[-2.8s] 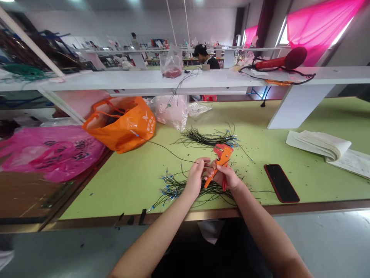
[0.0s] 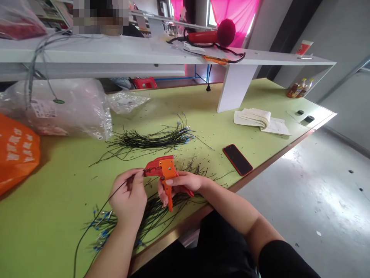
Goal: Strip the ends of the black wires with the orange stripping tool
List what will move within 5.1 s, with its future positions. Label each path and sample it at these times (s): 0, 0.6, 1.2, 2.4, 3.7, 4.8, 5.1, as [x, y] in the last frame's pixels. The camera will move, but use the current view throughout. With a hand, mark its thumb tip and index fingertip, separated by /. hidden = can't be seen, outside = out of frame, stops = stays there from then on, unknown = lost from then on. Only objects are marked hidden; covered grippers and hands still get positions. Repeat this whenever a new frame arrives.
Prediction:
orange wire stripping tool: [167, 175] [169, 172] [168, 173] [168, 173] [167, 171] [174, 163] [168, 168]
black wire with blue tip: [107, 201] [107, 202] [102, 205] [100, 207] [94, 203] [91, 191] [96, 210]
left hand: [142, 170]/[139, 171] [142, 170]/[141, 172] [142, 170]/[141, 173] [140, 172]/[140, 173] [130, 174]/[132, 176] [103, 183]/[129, 186] [128, 187]/[148, 188]
right hand: [164, 183]/[160, 194] [167, 182]/[163, 194] [168, 179]/[166, 192] [168, 178]/[167, 192] [173, 177]/[169, 190] [176, 168]/[166, 173] [171, 175]/[163, 179]

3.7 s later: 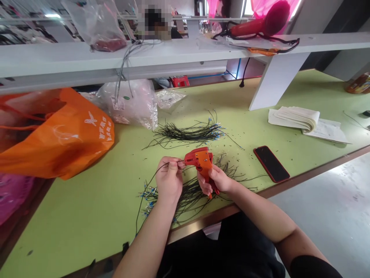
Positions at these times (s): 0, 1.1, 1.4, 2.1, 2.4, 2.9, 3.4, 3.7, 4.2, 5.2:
orange wire stripping tool: [203, 164] [210, 157] [204, 161] [204, 161] [206, 162] [208, 162] [207, 161] [207, 161] [207, 161] [220, 151]
black wire with blue tip: [151, 179] [151, 169] [153, 185] [163, 186] [164, 190] [164, 190] [162, 183] [164, 183] [165, 185] [162, 181]
left hand: [177, 161]/[175, 163] [160, 165]/[174, 171] [176, 172]/[188, 176] [187, 174]/[194, 183] [190, 177]/[196, 185] [192, 178]/[197, 186] [186, 173]/[194, 183] [188, 174]/[195, 183] [188, 175]/[197, 183] [183, 173]/[192, 184]
right hand: [210, 170]/[204, 182] [213, 162]/[201, 165] [207, 168]/[197, 170] [206, 168]/[194, 170] [207, 168]/[196, 170] [210, 168]/[200, 170] [208, 166]/[198, 173] [208, 165]/[200, 172] [205, 166]/[200, 171] [212, 153]/[211, 158]

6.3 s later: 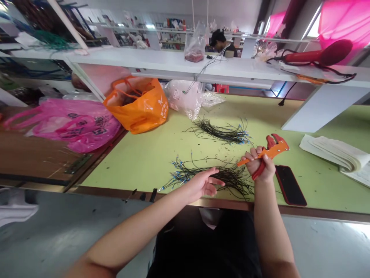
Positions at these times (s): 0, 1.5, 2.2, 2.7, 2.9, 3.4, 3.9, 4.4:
orange wire stripping tool: [271, 151] [251, 149] [241, 151] [234, 157] [233, 157] [236, 155] [228, 158] [227, 161]
black wire with blue tip: hidden [218, 126] [181, 141] [180, 145] [180, 148] [204, 147] [196, 147] [190, 152]
left hand: [215, 169]/[220, 173] [220, 123]/[221, 124] [184, 140]/[181, 143] [183, 145]/[179, 147] [182, 147]/[181, 148] [226, 161]/[224, 161] [211, 149]/[208, 150] [209, 150]/[207, 151]
right hand: [265, 156]/[261, 155] [248, 151]/[244, 151] [232, 154]/[230, 149] [226, 165]/[222, 159] [223, 164]/[223, 163] [226, 162]/[225, 162] [227, 164]/[219, 167] [228, 168]/[218, 173]

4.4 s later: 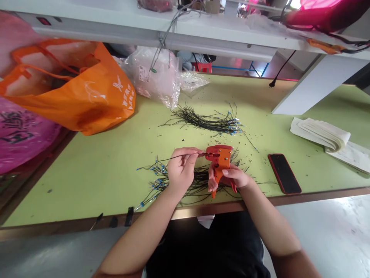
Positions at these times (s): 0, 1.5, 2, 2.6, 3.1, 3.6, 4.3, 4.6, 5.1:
black wire with blue tip: [171, 158] [170, 156] [170, 156] [170, 156] [170, 156] [170, 156] [166, 149] [164, 146] [163, 156]
left hand: [197, 152]/[195, 153] [196, 151]/[193, 152] [195, 152]/[192, 153] [198, 152]/[193, 153] [196, 152]/[192, 152] [197, 152]/[192, 152] [184, 144]/[187, 150] [158, 135]/[164, 146] [186, 155]/[192, 158]
right hand: [224, 172]/[212, 178] [221, 171]/[212, 177] [221, 169]/[215, 178] [221, 169]/[215, 178] [222, 169]/[215, 179] [220, 169]/[216, 178] [219, 166]/[215, 177] [249, 166]/[234, 176] [223, 165]/[208, 166]

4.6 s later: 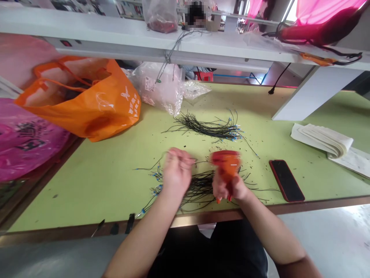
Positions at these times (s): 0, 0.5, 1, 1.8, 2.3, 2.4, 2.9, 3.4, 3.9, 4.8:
orange wire stripping tool: [228, 167] [222, 162] [217, 163] [221, 163] [221, 164] [222, 163] [224, 163] [232, 160] [271, 174] [254, 149]
black wire with blue tip: [166, 153] [166, 163] [172, 180] [176, 188] [177, 188] [178, 188] [179, 188] [178, 181] hidden hidden
left hand: [162, 142]/[167, 153] [188, 162]/[193, 164] [201, 172]/[207, 173] [208, 177]/[213, 179] [207, 177]/[213, 179] [207, 177]/[213, 179] [207, 178]/[213, 180] [205, 172]/[211, 175] [201, 173]/[206, 177] [209, 136]/[210, 137]
right hand: [250, 172]/[234, 182] [224, 171]/[209, 172] [220, 170]/[208, 175] [220, 168]/[210, 168] [218, 171]/[210, 172] [218, 172]/[211, 172] [223, 169]/[216, 177] [218, 169]/[218, 169] [258, 176]/[256, 175] [246, 147]/[242, 148]

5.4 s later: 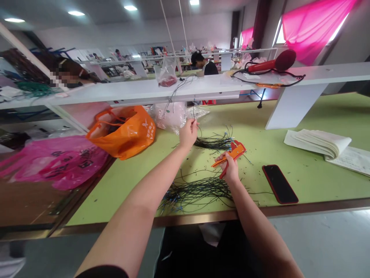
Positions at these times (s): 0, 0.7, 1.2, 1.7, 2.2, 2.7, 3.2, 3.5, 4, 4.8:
orange wire stripping tool: [233, 154] [219, 160] [222, 159] [223, 161] [212, 163] [205, 172] stops
black wire with blue tip: [194, 122] [166, 161] [164, 176] [178, 173] [171, 174] [167, 174] stops
left hand: [196, 122]/[198, 122] [163, 160]/[164, 161] [185, 177]/[187, 170] [193, 165]/[198, 165] [191, 165]/[191, 165] [186, 164]/[186, 164] stops
right hand: [226, 154]/[225, 155] [210, 164]/[210, 164] [210, 162]/[210, 163] [209, 164]/[211, 163] [210, 165]/[204, 171] [205, 173]/[199, 185] [206, 174]/[201, 186] stops

